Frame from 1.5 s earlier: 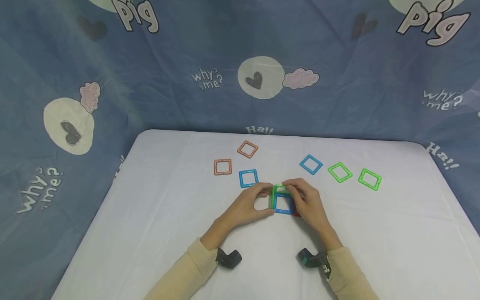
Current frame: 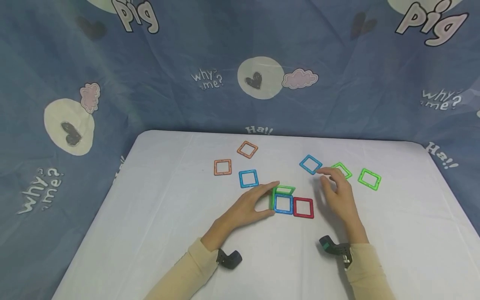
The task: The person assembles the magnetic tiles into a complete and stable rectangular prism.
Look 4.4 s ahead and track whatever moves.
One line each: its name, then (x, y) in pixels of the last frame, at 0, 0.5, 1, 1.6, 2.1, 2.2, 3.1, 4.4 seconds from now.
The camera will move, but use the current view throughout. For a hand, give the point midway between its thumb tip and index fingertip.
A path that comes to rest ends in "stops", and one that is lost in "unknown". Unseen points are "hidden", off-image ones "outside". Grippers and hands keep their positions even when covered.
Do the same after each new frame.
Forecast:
green square magnetic tile: (370, 179) (370, 179) (367, 177) (369, 178) (368, 182) (368, 182) (369, 179) (345, 180)
right hand: (311, 174) (339, 174) (354, 178) (357, 182) (357, 186) (357, 186) (368, 174) (343, 174)

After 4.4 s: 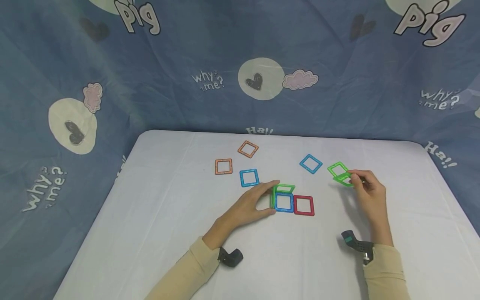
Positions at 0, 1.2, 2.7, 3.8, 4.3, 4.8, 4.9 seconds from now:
green square magnetic tile: (344, 179) (323, 185) (308, 189) (304, 191) stops
right hand: (343, 173) (319, 178) (300, 186) (297, 189) (294, 189) (290, 190) (288, 191)

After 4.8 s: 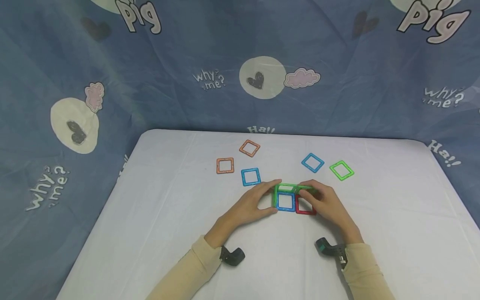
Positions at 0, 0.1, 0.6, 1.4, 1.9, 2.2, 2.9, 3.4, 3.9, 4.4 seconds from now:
right hand: (291, 189) (290, 190) (288, 189) (288, 188) (287, 188) (287, 188) (307, 177) (320, 174) (322, 175) (321, 178)

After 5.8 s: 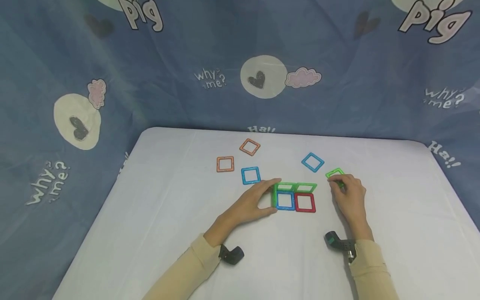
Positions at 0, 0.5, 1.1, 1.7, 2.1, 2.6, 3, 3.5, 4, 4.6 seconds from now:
green square magnetic tile: (336, 176) (339, 175) (336, 182) (327, 188) (326, 187) (323, 190) (323, 193) (322, 195) stops
right hand: (323, 180) (333, 176) (338, 174) (323, 176) (320, 178) (314, 181) (311, 183) (307, 186) stops

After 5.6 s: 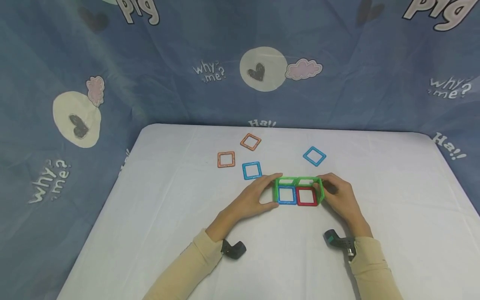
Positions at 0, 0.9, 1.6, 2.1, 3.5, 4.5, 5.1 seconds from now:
blue square magnetic tile: (314, 156) (314, 156) (314, 156) (314, 156) (318, 162) (324, 164) (327, 164)
right hand: (306, 183) (305, 183) (319, 185) (318, 174) (311, 170) (318, 168) (327, 163)

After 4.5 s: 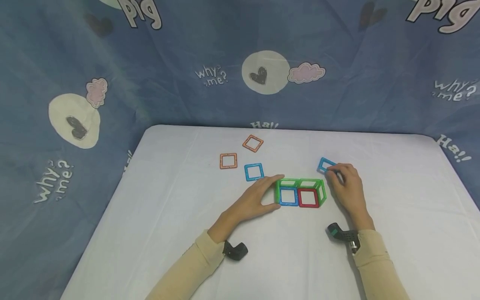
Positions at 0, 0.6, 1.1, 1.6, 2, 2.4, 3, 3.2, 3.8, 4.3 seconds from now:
green square magnetic tile: (308, 183) (307, 181) (303, 177) stops
blue square magnetic tile: (327, 167) (331, 167) (332, 165) (332, 164) (326, 165) (316, 170) (307, 176) (305, 178) (302, 182) (301, 185)
right hand: (321, 171) (330, 166) (334, 162) (335, 160) (330, 161) (320, 165) (308, 172) (306, 174) (300, 179) (297, 182)

